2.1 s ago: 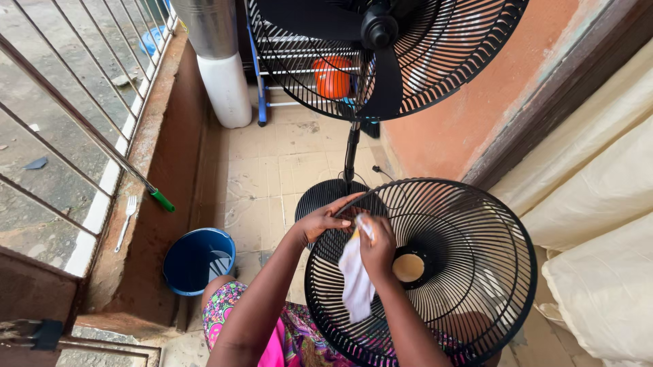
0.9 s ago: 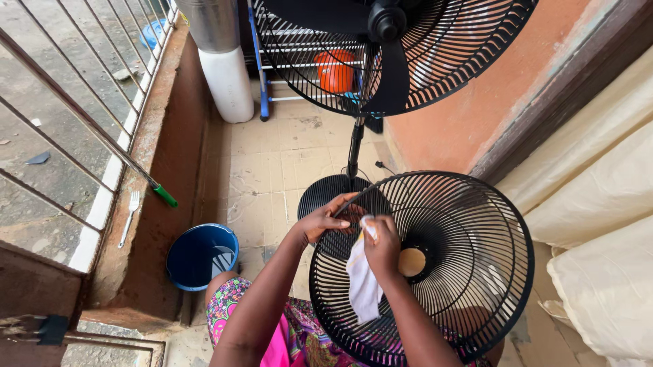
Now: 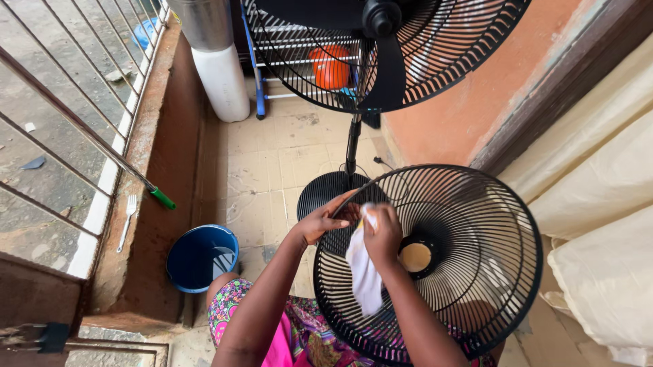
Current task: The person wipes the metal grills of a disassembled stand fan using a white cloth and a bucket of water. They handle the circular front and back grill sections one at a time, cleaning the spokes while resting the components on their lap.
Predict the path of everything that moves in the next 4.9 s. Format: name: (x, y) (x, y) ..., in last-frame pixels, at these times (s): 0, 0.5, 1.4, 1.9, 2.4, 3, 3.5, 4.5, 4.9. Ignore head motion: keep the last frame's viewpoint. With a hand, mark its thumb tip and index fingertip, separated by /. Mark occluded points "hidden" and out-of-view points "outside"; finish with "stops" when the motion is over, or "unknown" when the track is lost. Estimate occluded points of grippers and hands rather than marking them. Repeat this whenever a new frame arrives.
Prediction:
round black fan grill: (424, 262) (429, 267) (423, 272) (419, 267) (419, 264) (428, 262) (430, 264) (410, 241) (379, 224)
white cloth with yellow trim: (363, 262) (360, 252) (363, 256) (364, 276) (367, 273) (363, 246) (364, 259) (345, 249) (338, 245)
left hand: (348, 227)/(357, 192) (350, 226)/(359, 195) (354, 222)/(368, 196) (351, 223)/(366, 200) (349, 222)/(362, 196) (354, 223)/(365, 187) (351, 226)/(363, 193) (335, 210)/(341, 180) (333, 208)/(328, 181)
right hand: (367, 219)/(371, 211) (367, 211)/(373, 204) (370, 217)/(378, 212) (370, 232)/(376, 226) (373, 224)/(377, 215) (375, 204)/(379, 195) (376, 221)/(379, 212) (352, 209)/(356, 202) (338, 214)/(341, 197)

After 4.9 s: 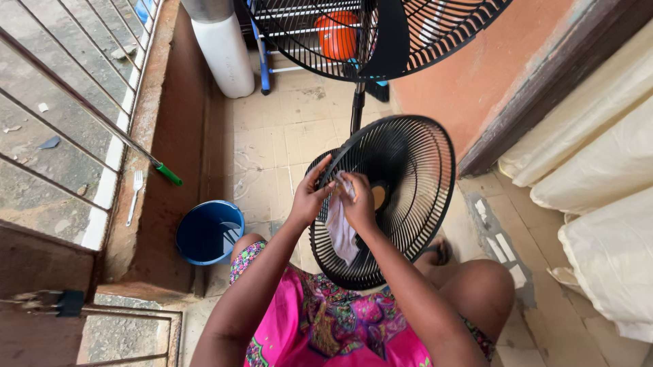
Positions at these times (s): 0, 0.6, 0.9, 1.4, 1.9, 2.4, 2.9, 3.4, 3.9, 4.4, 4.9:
round black fan grill: (382, 200) (366, 197) (357, 189) (358, 183) (361, 184) (374, 180) (369, 177) (369, 169) (380, 184) stops
white cloth with yellow trim: (340, 221) (341, 224) (338, 220) (344, 195) (333, 208) (344, 213) (345, 212) (354, 185) (350, 185) (348, 197) (349, 189)
left hand: (335, 184)/(329, 157) (342, 200)/(329, 179) (343, 190)/(331, 169) (341, 183)/(331, 165) (337, 177)/(329, 163) (337, 175)/(331, 162) (358, 184)/(345, 164) (351, 190)/(345, 153) (340, 175)/(337, 159) (336, 171)/(334, 155) (342, 175)/(340, 158)
right hand: (340, 190)/(342, 173) (342, 194)/(339, 189) (339, 193)/(338, 187) (336, 193)/(335, 190) (334, 190)/(334, 188) (338, 186)/(340, 184) (358, 183)/(358, 175) (364, 166)/(367, 162) (349, 164)/(352, 161) (347, 172)/(350, 168) (353, 170)/(355, 167)

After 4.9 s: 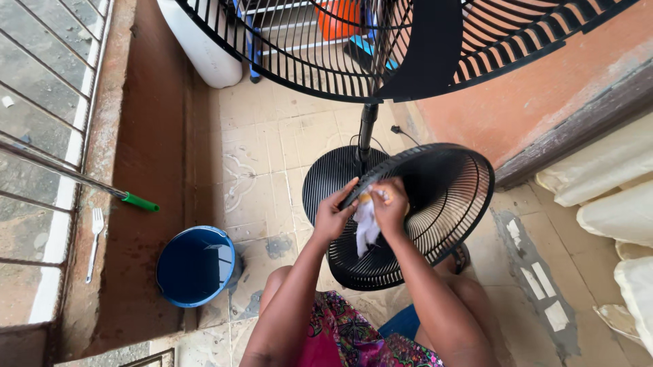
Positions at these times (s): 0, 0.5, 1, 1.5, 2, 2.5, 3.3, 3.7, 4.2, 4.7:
round black fan grill: (409, 215) (405, 214) (410, 206) (411, 204) (409, 203) (413, 207) (401, 188) (418, 197) (411, 214) (420, 216)
white cloth with yellow trim: (366, 221) (370, 227) (366, 214) (369, 214) (362, 232) (361, 229) (375, 203) (369, 220) (375, 220) (377, 211)
right hand: (371, 196)/(374, 193) (369, 194)/(371, 190) (367, 195)/(371, 191) (373, 190)/(374, 186) (366, 200)/(368, 196) (363, 201)/(365, 197) (390, 178)/(393, 179) (380, 181)/(384, 181) (382, 186)/(386, 185) (381, 195)/(386, 192)

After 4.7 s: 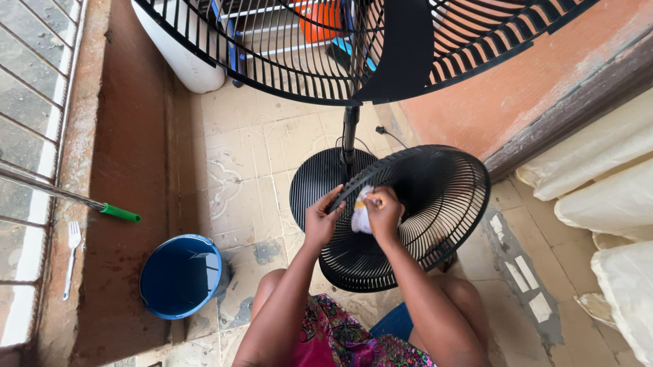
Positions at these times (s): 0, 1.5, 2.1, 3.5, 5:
round black fan grill: (404, 216) (380, 210) (391, 208) (395, 210) (389, 220)
white cloth with yellow trim: (362, 213) (380, 177) (390, 201) (364, 223) (358, 198)
left hand: (346, 205)/(342, 187) (335, 195)/(328, 180) (333, 193)/(328, 178) (359, 209)/(349, 184) (338, 209)/(333, 192)
right hand: (365, 197)/(369, 194) (407, 180)/(418, 153) (434, 199)/(397, 175) (363, 197)/(370, 185) (358, 200)/(357, 190)

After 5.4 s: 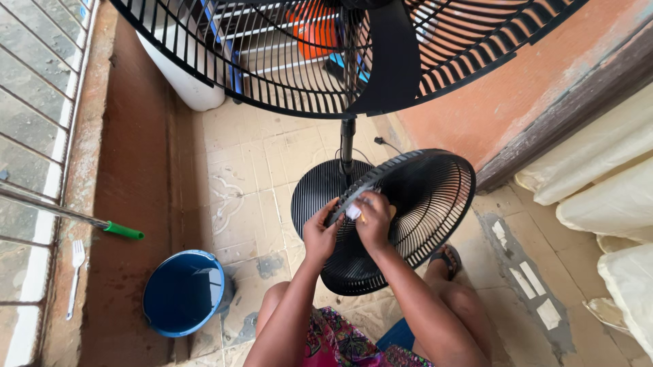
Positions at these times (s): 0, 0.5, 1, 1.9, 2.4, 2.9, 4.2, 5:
round black fan grill: (397, 219) (379, 226) (365, 210) (367, 197) (363, 200) (406, 196) outside outside
white cloth with yellow trim: (356, 208) (355, 226) (334, 228) (333, 230) (329, 232) (365, 206) (605, 289) (624, 274)
left hand: (342, 218)/(336, 202) (344, 216)/(334, 198) (334, 212)/(324, 194) (338, 206)/(328, 187) (334, 206)/(321, 189) (359, 206)/(346, 189) (611, 271)/(599, 239) (645, 258)/(631, 223)
right hand: (358, 210)/(354, 201) (355, 215)/(355, 205) (337, 213)/(339, 203) (334, 211)/(334, 207) (330, 208)/(330, 206) (358, 210)/(362, 201) (612, 269)/(631, 264) (625, 257)/(644, 251)

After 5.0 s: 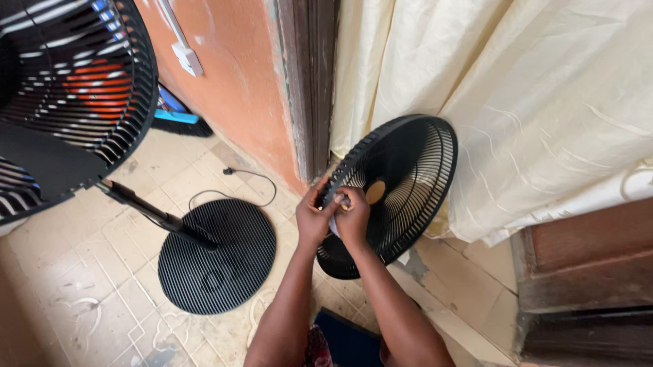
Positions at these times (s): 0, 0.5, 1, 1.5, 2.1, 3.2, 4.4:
round black fan grill: (385, 194) (392, 190) (392, 204) stops
white cloth with yellow trim: (340, 211) (346, 210) (343, 230) (335, 231) (332, 236) (333, 244) (327, 246)
right hand: (337, 199)/(340, 191) (343, 198)/(350, 187) (341, 211)/(346, 202) (335, 215)/(336, 202) (331, 223)/(334, 209) (332, 236)/(334, 227) (327, 244)/(326, 240)

